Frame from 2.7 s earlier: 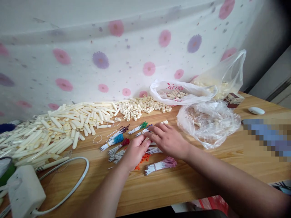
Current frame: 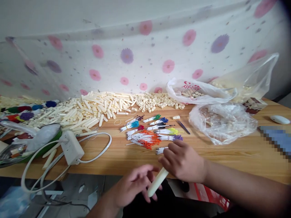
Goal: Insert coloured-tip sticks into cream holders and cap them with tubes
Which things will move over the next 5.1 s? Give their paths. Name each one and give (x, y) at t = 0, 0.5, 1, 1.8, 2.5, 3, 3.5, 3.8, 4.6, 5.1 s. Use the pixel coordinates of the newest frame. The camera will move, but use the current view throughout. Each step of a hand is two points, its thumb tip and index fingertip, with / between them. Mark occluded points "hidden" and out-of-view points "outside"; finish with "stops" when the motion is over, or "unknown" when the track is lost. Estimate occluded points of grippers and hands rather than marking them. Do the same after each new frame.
cream tube with slotted holder: (158, 182) (169, 171) (170, 175) (186, 170) (192, 173) (181, 163) (138, 108) (119, 105) (153, 119) (153, 120)
brown-tipped stick: hidden hidden hidden hidden hidden hidden hidden hidden (160, 122) (164, 117)
left hand: (147, 180)/(157, 180) (171, 173)/(171, 177) (178, 178)/(177, 183) (141, 173)/(143, 181) unknown
right hand: (162, 160)/(168, 161) (172, 167)/(176, 167) (172, 163)/(176, 165) (184, 149)/(190, 153) (189, 150)/(196, 156) (183, 143)/(190, 149) (149, 111)/(146, 109) (133, 117)/(133, 115) (161, 122)/(159, 122) (168, 121)/(165, 115)

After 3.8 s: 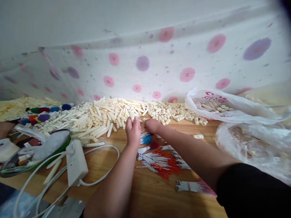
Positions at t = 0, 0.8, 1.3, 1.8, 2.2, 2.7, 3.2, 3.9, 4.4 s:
cream tube with slotted holder: (132, 117) (173, 140) (174, 142) (179, 154) (180, 154) (181, 154) (186, 149) (185, 147) (149, 123)
brown-tipped stick: hidden (183, 145) (192, 141) (211, 148) (229, 167) (219, 161) (202, 153) hidden hidden
left hand: (136, 116)/(138, 121) (181, 147)/(177, 149) (187, 149)/(185, 152) (192, 158)/(188, 158) (187, 155)/(185, 154) (190, 160)/(186, 153) (188, 154)/(188, 145) (185, 150)/(184, 142) (156, 125)/(152, 125)
right hand: (145, 129)/(145, 126) (185, 145)/(183, 145) (198, 147)/(193, 138) (219, 156)/(219, 156) (245, 181)/(245, 186) (230, 168)/(228, 172) (210, 157)/(204, 155) (201, 150)/(198, 150) (192, 135)/(188, 134)

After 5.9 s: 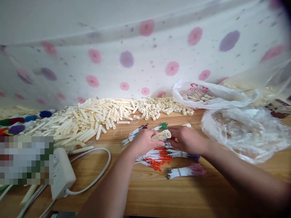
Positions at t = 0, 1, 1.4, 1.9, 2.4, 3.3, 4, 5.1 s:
cream tube with slotted holder: (160, 136) (163, 142) (167, 145) (170, 140) (169, 138) (172, 136) (134, 120) (142, 136)
teal-tipped stick: hidden (228, 136) (198, 148) (186, 140) (188, 137) hidden hidden hidden
left hand: (161, 141)/(158, 140) (171, 139)/(170, 138) (172, 142)/(174, 142) (173, 145)/(172, 135) (173, 144)/(170, 137) (173, 140)/(168, 133) (141, 122)/(138, 125) (140, 146)/(139, 144)
right hand: (169, 140)/(169, 142) (238, 138)/(237, 136) (205, 155)/(202, 155) (193, 142)/(187, 140) (195, 140)/(192, 139) (183, 135)/(183, 140) (169, 139)/(168, 143) (162, 132)/(164, 134)

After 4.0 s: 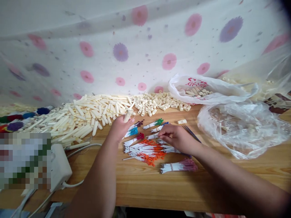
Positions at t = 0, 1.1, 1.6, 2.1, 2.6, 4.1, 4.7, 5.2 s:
cream tube with slotted holder: (128, 116) (136, 132) (160, 137) (159, 134) (160, 139) (149, 125) (156, 137) (155, 135)
red-tipped stick: hidden (146, 132) (157, 135) (173, 139) (198, 141) (194, 127) (173, 132) (208, 127)
left hand: (134, 119)/(132, 122) (134, 141)/(133, 140) (161, 141)/(160, 140) (168, 140)/(165, 141) (166, 141)/(165, 139) (159, 129)/(156, 133) (164, 141)/(166, 137) (165, 137)/(165, 135)
right hand: (161, 135)/(160, 139) (155, 128)/(157, 130) (169, 141)/(168, 143) (176, 139)/(178, 140) (205, 144)/(197, 146) (194, 130)/(196, 131) (176, 133)/(172, 129) (213, 130)/(215, 128)

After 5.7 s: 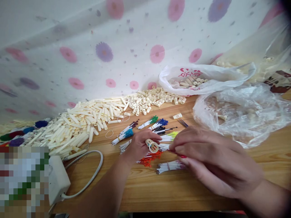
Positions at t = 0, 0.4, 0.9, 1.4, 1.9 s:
cream tube with slotted holder: (151, 145) (153, 145) (152, 138) (153, 137) (150, 131)
red-tipped stick: (174, 153) (169, 148) (160, 140) hidden hidden
left hand: (159, 144)/(160, 143) (159, 144)/(159, 143) (153, 145)/(157, 134) (157, 143)/(154, 133) (153, 135)/(149, 133)
right hand: (184, 156)/(169, 162) (178, 152)/(166, 155) (169, 140)/(163, 144) (166, 137)/(165, 141) (195, 123)/(190, 122)

